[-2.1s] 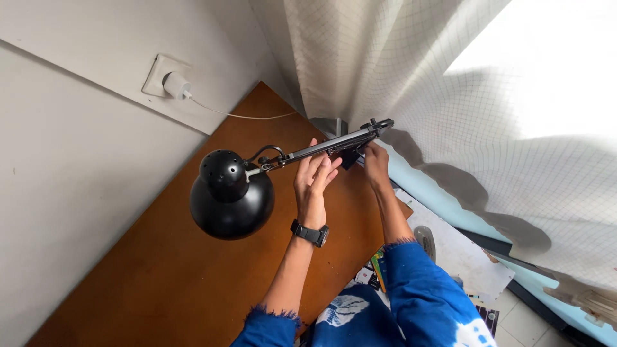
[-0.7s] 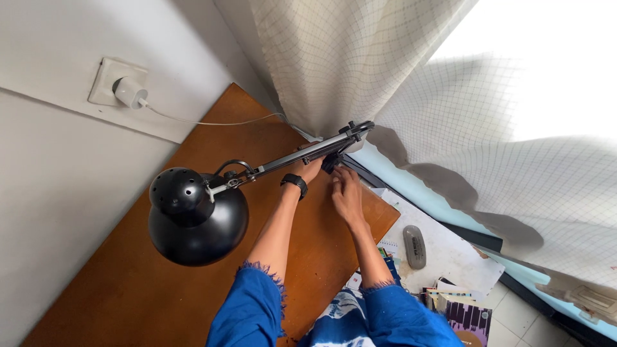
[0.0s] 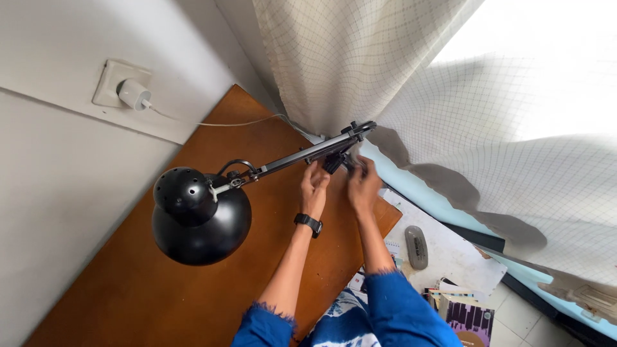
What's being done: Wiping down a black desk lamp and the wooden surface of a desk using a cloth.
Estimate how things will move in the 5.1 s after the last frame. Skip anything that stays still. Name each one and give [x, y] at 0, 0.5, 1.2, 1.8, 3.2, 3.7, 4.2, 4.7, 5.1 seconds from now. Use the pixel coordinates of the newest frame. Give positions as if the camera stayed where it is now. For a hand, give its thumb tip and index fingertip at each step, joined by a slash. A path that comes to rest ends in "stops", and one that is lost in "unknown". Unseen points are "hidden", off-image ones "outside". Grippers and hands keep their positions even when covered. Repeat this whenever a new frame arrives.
black desk lamp: [207, 214] [202, 213] [207, 214] [197, 229] [170, 304] [131, 305] [122, 293] [122, 289] [117, 294]
light gray cloth: [354, 158] [341, 156] [338, 161] [334, 169] [211, 212] [180, 247] [179, 243] [192, 212] [189, 256]
left hand: [327, 176]/[319, 162] [332, 177]/[322, 160] [330, 180]/[319, 164] [312, 187]/[309, 163] [236, 256]/[239, 214] [189, 289]/[183, 264] [163, 266]/[113, 244] [158, 260]/[110, 242] [152, 263]/[110, 240]
right hand: [361, 166]/[362, 157] [351, 151]/[346, 146] [358, 140]/[352, 130] [336, 145]/[323, 130] [210, 213]/[199, 210] [193, 236]/[171, 226] [195, 248]/[192, 241] [191, 223]/[200, 213] [205, 263]/[192, 252]

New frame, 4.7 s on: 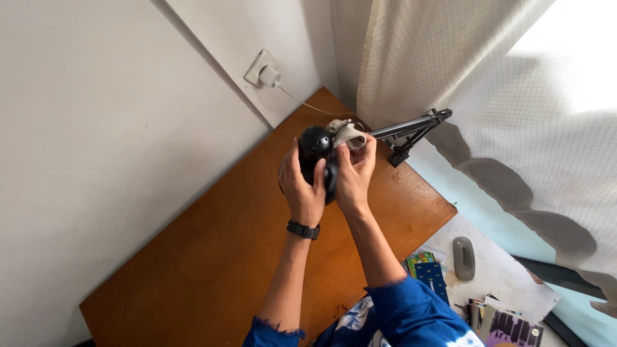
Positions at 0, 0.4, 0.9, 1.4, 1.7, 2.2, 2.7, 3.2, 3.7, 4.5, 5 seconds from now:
light gray cloth: [347, 136] [335, 173] [352, 159] [351, 139] [383, 145] [380, 125] [387, 126] [388, 135] [398, 143] [411, 153] [366, 144]
left hand: [323, 162]/[296, 141] [318, 164]/[294, 141] [334, 165]/[300, 140] [325, 151]/[294, 120] [329, 148]/[297, 119] [370, 156]/[364, 141] [371, 154]/[371, 135] [371, 155]/[364, 134] [370, 155]/[364, 136] [361, 148]/[361, 133] [364, 151]/[353, 134]
right hand: [345, 145]/[352, 139] [344, 182]/[339, 169] [351, 163]/[347, 160] [363, 141]/[356, 129] [395, 146]/[390, 134] [394, 127]/[388, 110] [391, 115]/[387, 116] [386, 121]/[373, 120] [423, 116]/[410, 110] [427, 148]/[433, 147] [378, 143]/[378, 136]

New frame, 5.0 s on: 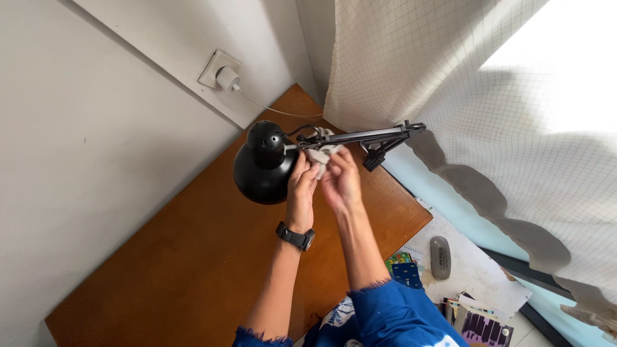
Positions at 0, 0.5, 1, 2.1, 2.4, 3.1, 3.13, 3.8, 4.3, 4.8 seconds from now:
black desk lamp: [269, 164] [272, 152] [276, 154] [267, 157] [269, 152] [263, 160] [262, 160] [271, 159] [283, 146] [284, 97]
light gray cloth: [322, 152] [401, 154] [381, 155] hidden hidden [395, 159] [390, 163] [378, 173] [361, 147] [344, 141]
left hand: [312, 167]/[305, 144] [323, 157]/[315, 138] [375, 142]/[376, 140] [383, 159]/[373, 145] [384, 153]/[376, 119] [369, 178]/[367, 151] [369, 177]/[367, 153] [350, 178]/[344, 169] [301, 183]/[292, 166] [280, 132]/[290, 127]
right hand: [334, 152]/[335, 143] [414, 159]/[420, 158] [410, 158]/[414, 150] [406, 144]/[398, 140] [419, 124]/[408, 123] [384, 170]/[383, 169] [381, 172]/[381, 171] [377, 184]/[387, 180] [359, 145]/[365, 146] [355, 134]/[361, 138]

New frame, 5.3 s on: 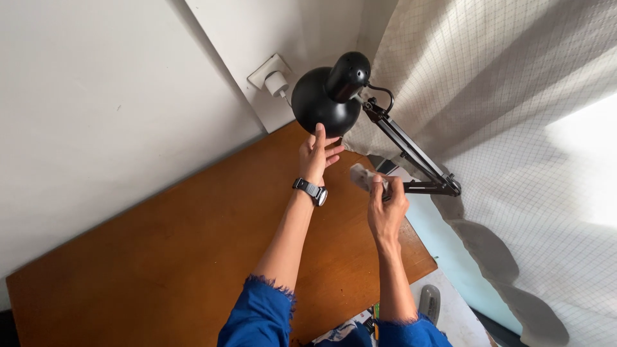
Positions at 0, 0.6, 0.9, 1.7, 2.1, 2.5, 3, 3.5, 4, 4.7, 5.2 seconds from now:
black desk lamp: [330, 96] [321, 107] stops
light gray cloth: [365, 178] [332, 236] [305, 265] [333, 304] [375, 272] [408, 253] [357, 231] [327, 157] [321, 176] [420, 273] [393, 296]
left hand: [318, 126]/[329, 130] [318, 231]/[322, 229] [285, 251]/[290, 251] [311, 279]/[313, 278] [357, 286]/[358, 268] [401, 273]/[399, 253] [358, 255]/[355, 237] [323, 163]/[318, 148] [312, 191]/[306, 174] [415, 297]/[410, 269] [393, 321]/[389, 293]
right hand: [378, 176]/[378, 180] [333, 236]/[344, 227] [318, 268]/[324, 268] [356, 312]/[364, 307] [349, 283]/[363, 263] [382, 263]/[394, 245] [340, 250]/[342, 228] [317, 167]/[321, 151] [303, 187]/[310, 168] [389, 278]/[412, 265] [362, 303]/[379, 290]

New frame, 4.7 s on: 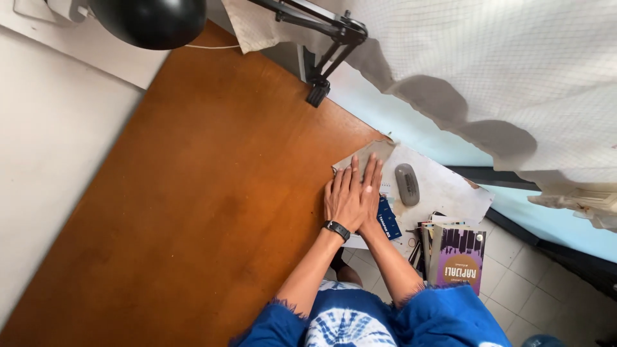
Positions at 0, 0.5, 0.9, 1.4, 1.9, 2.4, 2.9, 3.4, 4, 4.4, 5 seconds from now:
light gray cloth: [366, 161] [352, 197] [303, 224] [277, 174] [158, 114] [215, 177] [309, 242] [264, 249] [120, 177] [132, 207] [282, 290]
left hand: [370, 186]/[356, 162] [360, 219]/[346, 196] [301, 252]/[283, 235] [276, 207]/[263, 187] [161, 141]/[145, 136] [218, 205]/[202, 193] [312, 275]/[296, 256] [272, 279]/[250, 261] [134, 199]/[111, 197] [146, 231]/[126, 229] [292, 323]/[270, 297]
right hand: [341, 182]/[356, 157] [328, 218]/[339, 198] [293, 244]/[295, 220] [266, 189]/[270, 165] [156, 140]/[145, 113] [212, 196]/[206, 173] [297, 257]/[307, 234] [257, 265]/[257, 242] [127, 201]/[110, 180] [142, 231]/[126, 209] [278, 304]/[277, 283]

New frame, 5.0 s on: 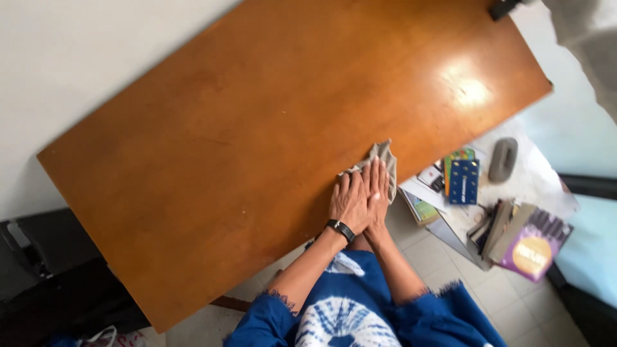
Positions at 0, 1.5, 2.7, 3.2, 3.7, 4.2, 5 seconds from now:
light gray cloth: [374, 168] [247, 47] [341, 213] [283, 159] [197, 87] [239, 145] [268, 220]
left hand: [377, 197]/[363, 168] [266, 68]/[240, 69] [357, 235]/[329, 227] [297, 181]/[273, 179] [212, 106]/[190, 110] [255, 163]/[234, 166] [284, 241]/[258, 238]
right hand: [357, 184]/[367, 163] [253, 81]/[235, 56] [340, 242]/[328, 221] [285, 188]/[270, 169] [203, 116]/[184, 97] [249, 174]/[231, 160] [275, 248]/[258, 232]

